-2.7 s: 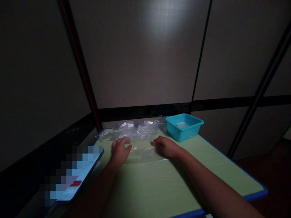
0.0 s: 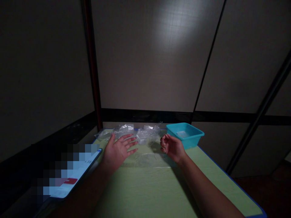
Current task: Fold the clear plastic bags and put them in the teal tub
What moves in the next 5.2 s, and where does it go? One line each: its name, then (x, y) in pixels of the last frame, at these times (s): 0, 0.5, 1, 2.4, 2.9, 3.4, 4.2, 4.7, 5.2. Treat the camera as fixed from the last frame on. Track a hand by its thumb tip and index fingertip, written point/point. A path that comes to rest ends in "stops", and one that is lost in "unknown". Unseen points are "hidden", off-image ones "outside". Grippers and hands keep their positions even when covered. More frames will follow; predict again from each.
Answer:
left hand: (118, 134)/(132, 137) (115, 133)/(119, 146) (111, 133)/(114, 148) (152, 177)/(154, 156) (147, 177)/(143, 156) (161, 194)/(158, 160) (128, 150)/(128, 148) (131, 154)/(129, 151) (133, 158)/(130, 154)
right hand: (168, 135)/(165, 138) (165, 137)/(162, 139) (165, 137)/(163, 138) (162, 140)/(158, 141) (158, 142)/(155, 144) (158, 143)/(153, 145) (158, 143)/(154, 144) (144, 185)/(137, 160) (146, 163)/(141, 158)

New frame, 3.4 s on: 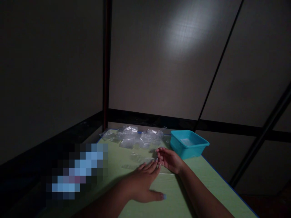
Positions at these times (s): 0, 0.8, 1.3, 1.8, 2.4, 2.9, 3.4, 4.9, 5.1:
clear plastic bag: (149, 165) (146, 164) (146, 166) (146, 168) (145, 168) (145, 168) (145, 169) (164, 166) (165, 166)
left hand: (165, 201)/(162, 165) (132, 152)/(131, 150) (135, 157)/(133, 153) (136, 161)/(133, 157) (134, 160)/(136, 159) (134, 161)/(137, 161) (132, 161)/(137, 163) (162, 181)/(162, 158) (161, 176)/(160, 157)
right hand: (162, 148)/(158, 150) (163, 148)/(159, 149) (148, 190)/(142, 164) (149, 168)/(144, 162) (151, 164)/(146, 162) (152, 164)/(147, 160) (152, 165)/(145, 162) (143, 188)/(138, 162) (143, 184)/(137, 163)

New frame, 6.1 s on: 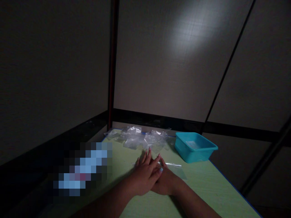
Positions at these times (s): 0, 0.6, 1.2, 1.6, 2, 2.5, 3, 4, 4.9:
clear plastic bag: (170, 168) (170, 169) (153, 170) (151, 169) (152, 169) (150, 169) (147, 170) (152, 169) (152, 169)
left hand: (162, 170)/(161, 155) (159, 169)/(153, 154) (150, 170)/(145, 156) (149, 167)/(145, 152) (142, 160)/(142, 151) (141, 149)/(143, 151) (132, 149)/(130, 133) (144, 174)/(140, 158) (137, 160)/(138, 161)
right hand: (145, 186)/(139, 165) (146, 188)/(142, 161) (147, 186)/(146, 158) (152, 176)/(151, 155) (162, 162)/(158, 154) stops

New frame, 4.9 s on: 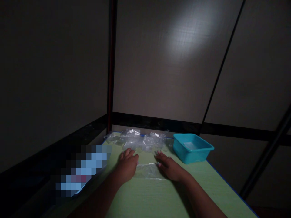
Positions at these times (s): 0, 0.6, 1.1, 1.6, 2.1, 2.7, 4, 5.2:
left hand: (135, 162)/(137, 163) (133, 163)/(136, 158) (131, 162)/(134, 157) (136, 161)/(136, 156) (136, 162)/(136, 155) (137, 165)/(138, 152) (140, 170)/(137, 164) (145, 169)/(148, 157)
right hand: (159, 165)/(156, 156) (143, 180)/(140, 161) unknown

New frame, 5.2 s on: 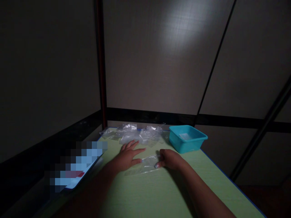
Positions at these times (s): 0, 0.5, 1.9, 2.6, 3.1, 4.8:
clear plastic bag: (146, 165) (149, 167) (155, 164) (156, 163) (158, 158) (148, 160)
left hand: (141, 161)/(144, 149) (147, 165)/(149, 151) (150, 184)/(156, 165) (150, 184)/(157, 166) (150, 182)/(157, 165) (137, 157)/(141, 149)
right hand: (159, 167)/(161, 159) (159, 160)/(163, 157) (170, 155)/(172, 153) (168, 153)/(169, 146) (169, 147)/(168, 141) (154, 159)/(153, 144)

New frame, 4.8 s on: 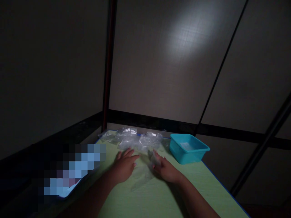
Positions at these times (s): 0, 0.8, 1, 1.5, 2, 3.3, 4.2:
clear plastic bag: (147, 170) (143, 175) (143, 174) (142, 175) (142, 177) (141, 175) (141, 179)
left hand: (135, 165)/(141, 156) (136, 175)/(143, 160) (136, 173)/(143, 159) (137, 163)/(136, 167) (137, 158)/(138, 163) (140, 157)/(138, 165) (137, 173)/(139, 166)
right hand: (153, 168)/(153, 151) (153, 175)/(147, 153) (154, 176)/(146, 154) (152, 175)/(144, 156) (153, 175)/(144, 156) (147, 171)/(143, 155) (145, 192)/(140, 162)

